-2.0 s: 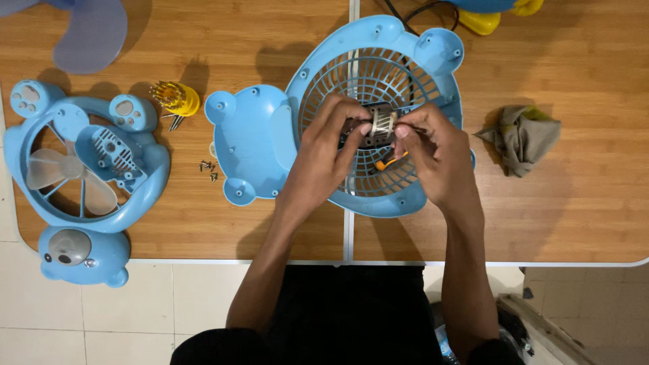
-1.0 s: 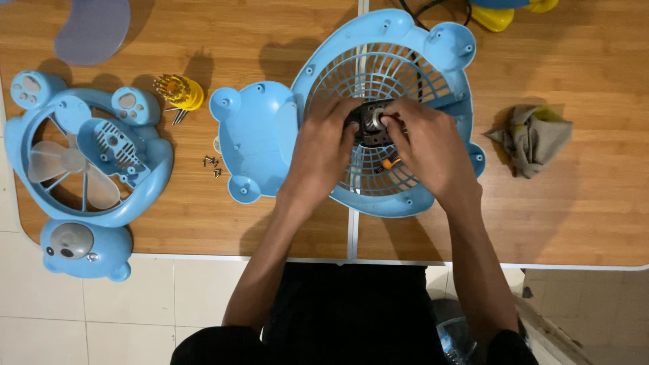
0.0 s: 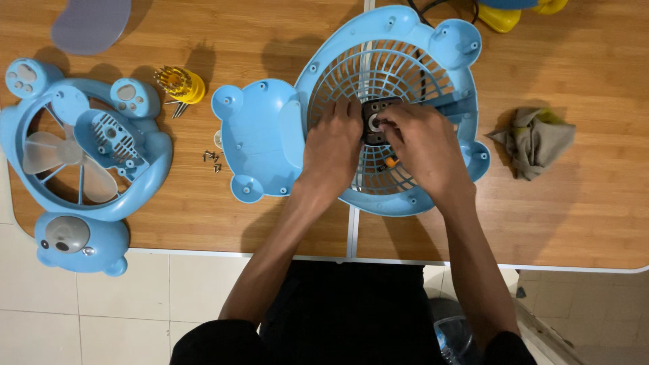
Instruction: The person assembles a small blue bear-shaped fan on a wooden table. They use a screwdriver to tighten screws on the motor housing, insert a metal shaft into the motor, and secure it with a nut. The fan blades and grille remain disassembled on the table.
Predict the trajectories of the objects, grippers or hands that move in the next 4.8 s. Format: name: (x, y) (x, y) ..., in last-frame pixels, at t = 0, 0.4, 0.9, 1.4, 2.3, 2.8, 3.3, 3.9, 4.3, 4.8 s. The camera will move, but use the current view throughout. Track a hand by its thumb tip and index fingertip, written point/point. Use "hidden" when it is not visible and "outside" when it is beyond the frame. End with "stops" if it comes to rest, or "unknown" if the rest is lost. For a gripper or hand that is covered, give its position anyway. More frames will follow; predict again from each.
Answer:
dark motor bearing bracket: hidden (369, 118) (390, 111) (380, 117) (376, 124) (375, 122) (375, 122) (377, 129) stops
orange and black screwdriver: (390, 162) (390, 162) (390, 162) (390, 162) (390, 162) (390, 162) (390, 162) (398, 162) (406, 155) (313, 146)
left hand: (352, 143)/(355, 109) (371, 145)/(366, 94) (391, 149)/(383, 92) (380, 146)/(378, 103) (373, 145)/(377, 102) (371, 145)/(376, 103) (372, 143)/(376, 104) (361, 139)/(364, 101) (334, 136)/(337, 111) (236, 149)/(233, 132)
right hand: (384, 129)/(381, 119) (390, 123)/(389, 110) (397, 128)/(399, 104) (376, 132)/(389, 110) (381, 132)/(385, 119) (380, 133)/(386, 122) (379, 134)/(385, 117) (409, 165)/(399, 152) (421, 154)/(411, 149) (316, 157)/(318, 141)

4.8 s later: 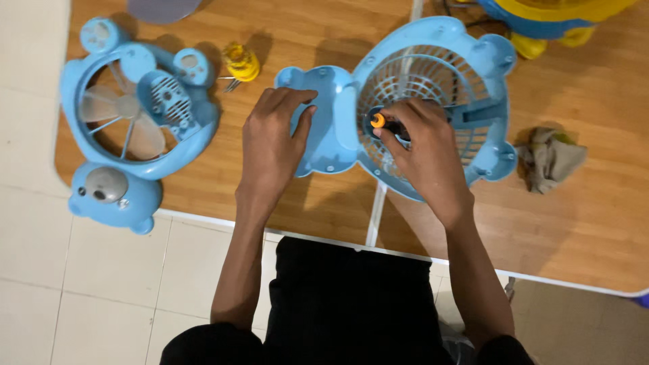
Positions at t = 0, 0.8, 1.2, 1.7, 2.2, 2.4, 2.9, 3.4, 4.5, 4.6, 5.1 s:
orange and black screwdriver: (378, 121) (245, 122) (240, 112) (233, 102) (234, 101) (234, 101) (233, 101) (234, 100) (236, 92) (240, 93) (319, 81)
long metal screw: (232, 85) (232, 85) (232, 85) (232, 85) (232, 85) (232, 85) (236, 97) (237, 103) hidden hidden (297, 85)
left hand: (310, 110)/(313, 94) (226, 137)/(217, 122) (226, 118)/(213, 95) (228, 134)/(202, 96) (218, 130)/(204, 93) (215, 124)/(199, 92) (210, 103)/(214, 82) (216, 102)/(214, 97) (232, 116)/(225, 105) (230, 120)/(222, 104) (285, 90)/(280, 79)
right hand: (377, 132)/(384, 116) (249, 136)/(253, 121) (246, 124)/(246, 107) (238, 115)/(241, 97) (238, 114)/(242, 96) (237, 113)/(241, 97) (237, 113)/(242, 96) (237, 113)/(242, 94) (241, 104)/(244, 89) (243, 105)/(246, 89) (310, 92)/(314, 81)

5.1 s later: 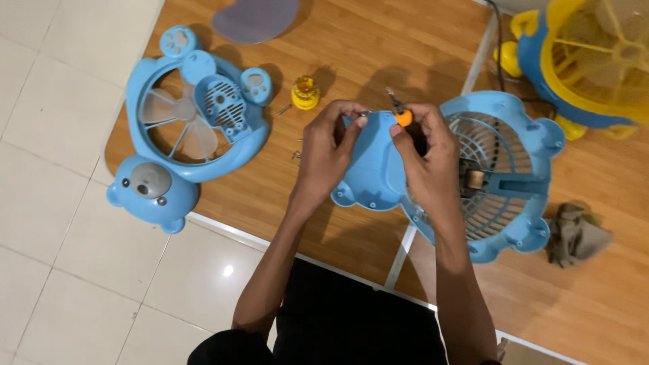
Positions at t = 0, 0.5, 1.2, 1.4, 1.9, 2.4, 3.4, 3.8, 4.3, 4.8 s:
orange and black screwdriver: (404, 118) (523, 153) (510, 182) (501, 184) (495, 191) (513, 191) (502, 167) (303, 144) (276, 104) (284, 94)
long metal screw: (363, 115) (501, 148) (502, 154) (500, 155) (496, 158) (500, 157) hidden hidden hidden hidden
blue bear-face fan front housing: (196, 117) (196, 117) (196, 117) (196, 117) (196, 117) (196, 117) (196, 117) (196, 117) (225, 109) (228, 111)
left hand: (363, 119)/(361, 108) (485, 154)/(484, 139) (489, 153)/(496, 147) (485, 151)/(494, 146) (483, 155)/(492, 150) (485, 154)/(494, 151) (443, 122)/(451, 109) (243, 155)/(208, 125) (240, 178)/(208, 141) (237, 184)/(196, 137)
right hand: (393, 126)/(398, 116) (502, 151)/(503, 147) (496, 187)/(498, 178) (489, 190)/(492, 182) (486, 196)/(490, 183) (496, 193)/(504, 186) (487, 166)/(503, 151) (285, 156)/(296, 135) (254, 99)/(274, 83) (283, 108)/(276, 65)

